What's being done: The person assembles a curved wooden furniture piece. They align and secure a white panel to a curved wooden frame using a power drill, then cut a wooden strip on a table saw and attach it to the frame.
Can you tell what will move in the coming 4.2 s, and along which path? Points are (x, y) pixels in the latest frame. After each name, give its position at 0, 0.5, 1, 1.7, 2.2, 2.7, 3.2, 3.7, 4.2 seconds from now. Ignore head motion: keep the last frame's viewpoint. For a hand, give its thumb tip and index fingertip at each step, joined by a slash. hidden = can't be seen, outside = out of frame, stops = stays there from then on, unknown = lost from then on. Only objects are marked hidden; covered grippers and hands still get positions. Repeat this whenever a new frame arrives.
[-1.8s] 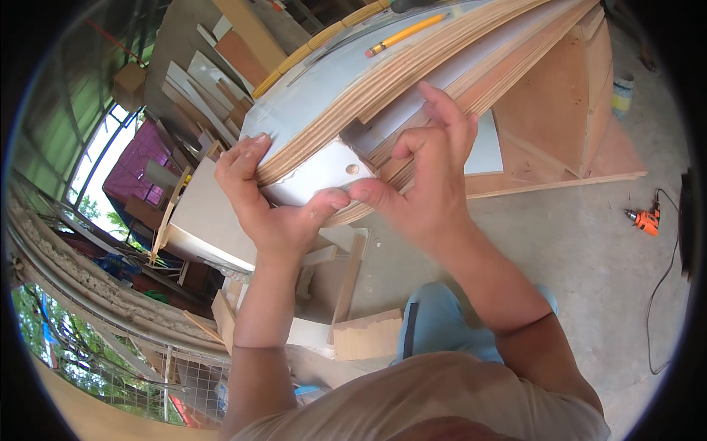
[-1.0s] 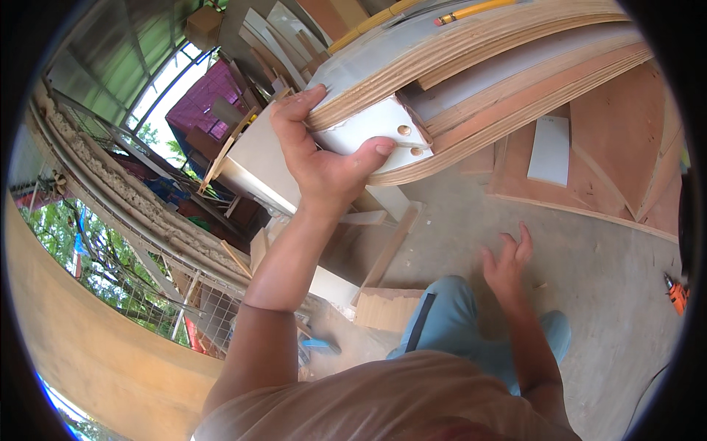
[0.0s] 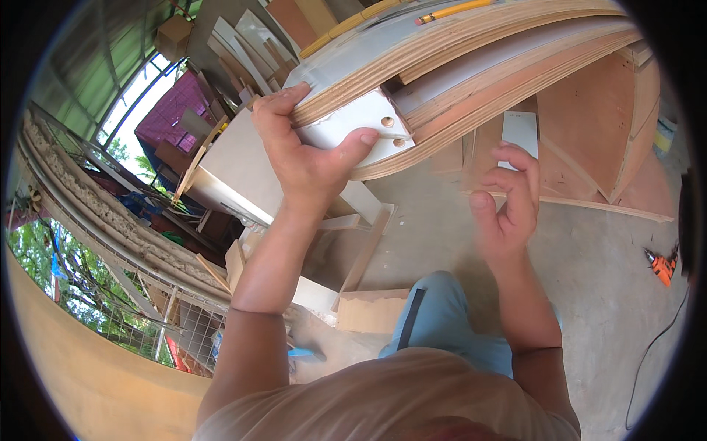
white-faced kerf-cut plywood strip: (356, 127) (351, 128) (350, 129) (365, 134) (367, 170) hidden hidden hidden hidden
left hand: (374, 135)/(302, 92) (376, 134)/(302, 92) (376, 138)/(300, 90) (376, 173)/(329, 83) (377, 194)/(336, 132) (394, 203)/(373, 165) (389, 204)/(351, 157) (371, 198)/(332, 132) (233, 230)/(198, 178)
right hand: (471, 188)/(485, 176) (406, 140)/(428, 114) (406, 139)/(431, 110) (417, 139)/(450, 107) (414, 176)/(471, 92) (445, 215)/(493, 143) (432, 227)/(453, 142) unknown

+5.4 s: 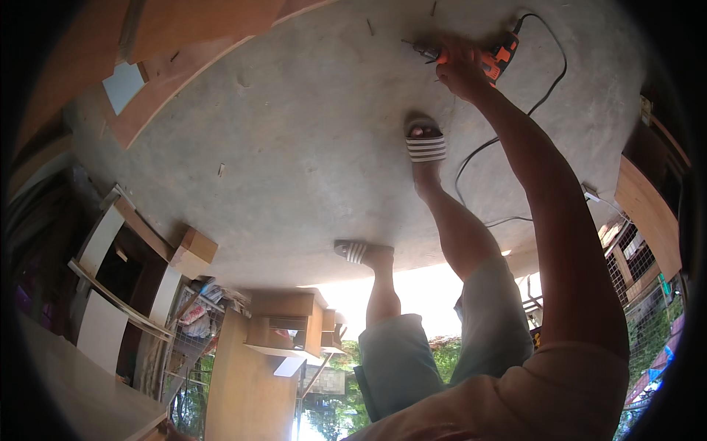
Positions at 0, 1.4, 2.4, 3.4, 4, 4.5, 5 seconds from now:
orange corded power drill: (475, 57) (433, 302) outside outside (254, 440) (249, 430) (258, 440)
white-faced kerf-cut plywood strip: hidden (157, 396) (163, 407) (153, 417) stops
left hand: (164, 418)/(161, 430) (158, 400)/(145, 418) (178, 399)/(175, 396) outside (231, 436)/(234, 433) (221, 430)/(226, 428) outside
right hand: (444, 74)/(446, 74) (450, 299)/(435, 311) outside outside outside (267, 439)/(259, 417) outside/(254, 423)

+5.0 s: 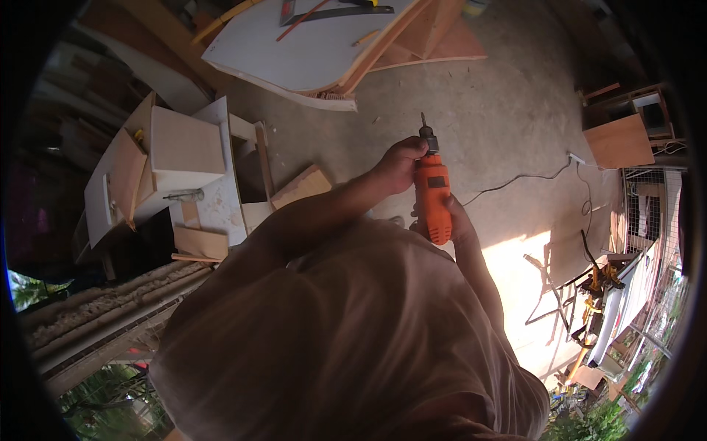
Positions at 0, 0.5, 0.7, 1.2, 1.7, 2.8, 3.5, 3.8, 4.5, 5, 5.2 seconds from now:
orange corded power drill: (433, 193) (441, 185) (444, 189) (465, 174) (465, 150) (451, 145) stops
left hand: (424, 144)/(431, 144) (371, 156)/(373, 152) (339, 162)/(341, 158) (322, 185)/(325, 189) (366, 227)/(351, 229) (338, 203)/(337, 212) (299, 95)/(312, 104) (303, 97)/(313, 103) (317, 98)/(319, 102) (316, 99)/(314, 106) (304, 99)/(300, 108)
right hand: (450, 199)/(422, 188) (448, 199)/(433, 184) (448, 201)/(443, 181) (457, 186)/(474, 177) (457, 154)/(471, 156) (427, 147)/(426, 144) (353, 127)/(356, 116) (353, 128)/(356, 115) (343, 126)/(334, 99) (341, 113)/(329, 109) (341, 114)/(330, 113)

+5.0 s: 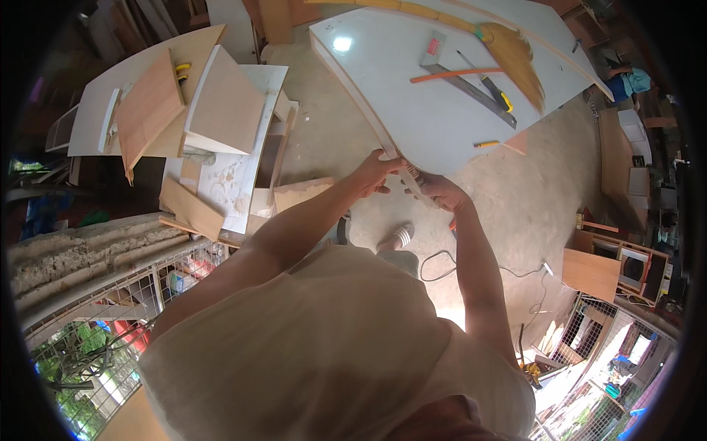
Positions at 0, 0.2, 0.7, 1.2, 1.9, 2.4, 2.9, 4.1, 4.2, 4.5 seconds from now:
white-faced kerf-cut plywood strip: (389, 150) (390, 150) (393, 153) (391, 155) (383, 149) (371, 149) (359, 128) (276, 158) (259, 154) (290, 141)
left hand: (405, 160)/(391, 153) (395, 152)/(375, 146) (395, 157)/(376, 141) (398, 165)/(376, 143) (406, 159)/(375, 140) (389, 164)/(375, 153) (358, 103)/(362, 118) (294, 115)/(300, 126) (282, 112)/(290, 123) (297, 122)/(303, 130)
right hand: (422, 191)/(406, 170) (421, 191)/(404, 174) (409, 200)/(394, 175) (420, 189)/(409, 169) (451, 154)/(433, 148) (453, 152)/(439, 145) stops

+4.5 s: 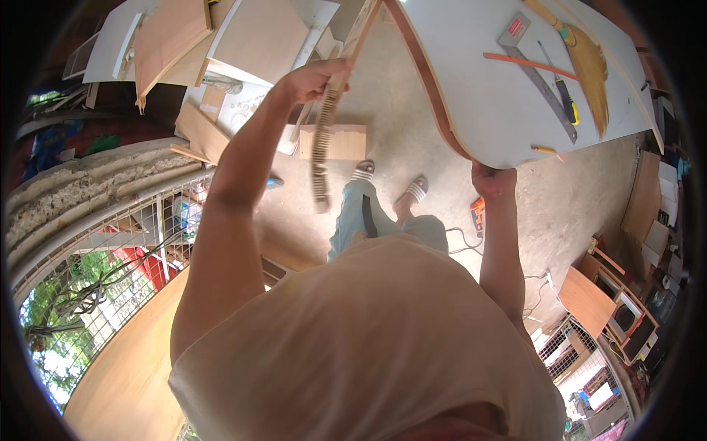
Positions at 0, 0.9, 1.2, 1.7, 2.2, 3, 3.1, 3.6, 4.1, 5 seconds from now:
white-faced kerf-cut plywood strip: (336, 83) (343, 70) (336, 92) (269, 109) (637, 314) (563, 312) (552, 317) (547, 353) (541, 372) (507, 388)
left hand: (347, 63)/(350, 73) (360, 63)/(354, 70) (333, 100)/(331, 100) (270, 128)/(270, 119) (671, 147)/(636, 100) (590, 330)/(584, 316) (579, 333)/(572, 320) (562, 356)/(559, 352) (551, 381)/(550, 377) (507, 404)/(508, 397)
right hand: (508, 145)/(497, 132) (520, 155)/(502, 143) (506, 151)/(488, 151) (505, 152)/(484, 143) (492, 301)/(485, 291) (513, 365)/(519, 376) (517, 365)/(521, 371) (518, 377)/(517, 379) (518, 385)/(516, 387) (507, 390)/(503, 389)

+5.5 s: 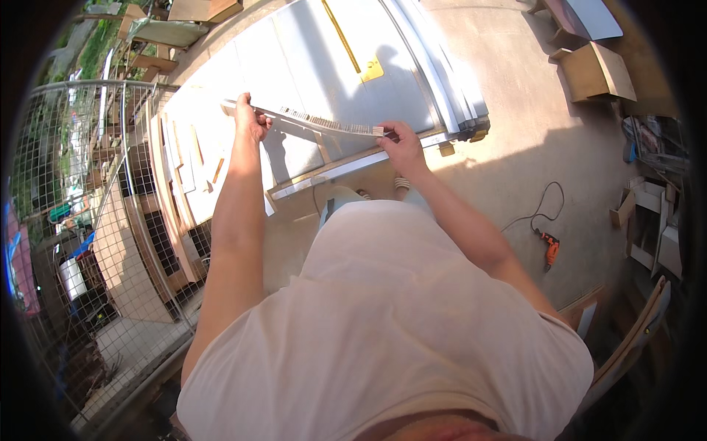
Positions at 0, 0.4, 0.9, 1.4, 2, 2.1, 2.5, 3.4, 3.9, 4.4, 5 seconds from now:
white-faced kerf-cut plywood strip: (304, 118) (308, 105) (307, 104) (303, 102) (294, 98) stops
thin white offcut strip: (268, 204) (268, 204) (258, 181) (247, 190) (246, 203) (246, 205) (246, 214) (246, 214) (246, 214) (246, 214) hidden
left hand: (246, 93)/(258, 97) (260, 78)/(272, 80) (259, 112)/(246, 114) (247, 162)/(235, 162) (245, 164)/(250, 164) (253, 166)/(257, 163) (265, 111)/(256, 110) (272, 115)/(264, 111) (266, 110)/(262, 109) (277, 122)/(270, 115) (285, 120)/(268, 109)
right hand: (381, 139)/(380, 127) (383, 127)/(384, 116) (383, 131)/(384, 121) (369, 122)/(370, 112) (420, 195)/(422, 195) (411, 206)/(413, 206) (361, 218)/(364, 201) (353, 232)/(349, 207) (323, 186)/(320, 155) (311, 175)/(311, 165) (323, 207)/(321, 197)

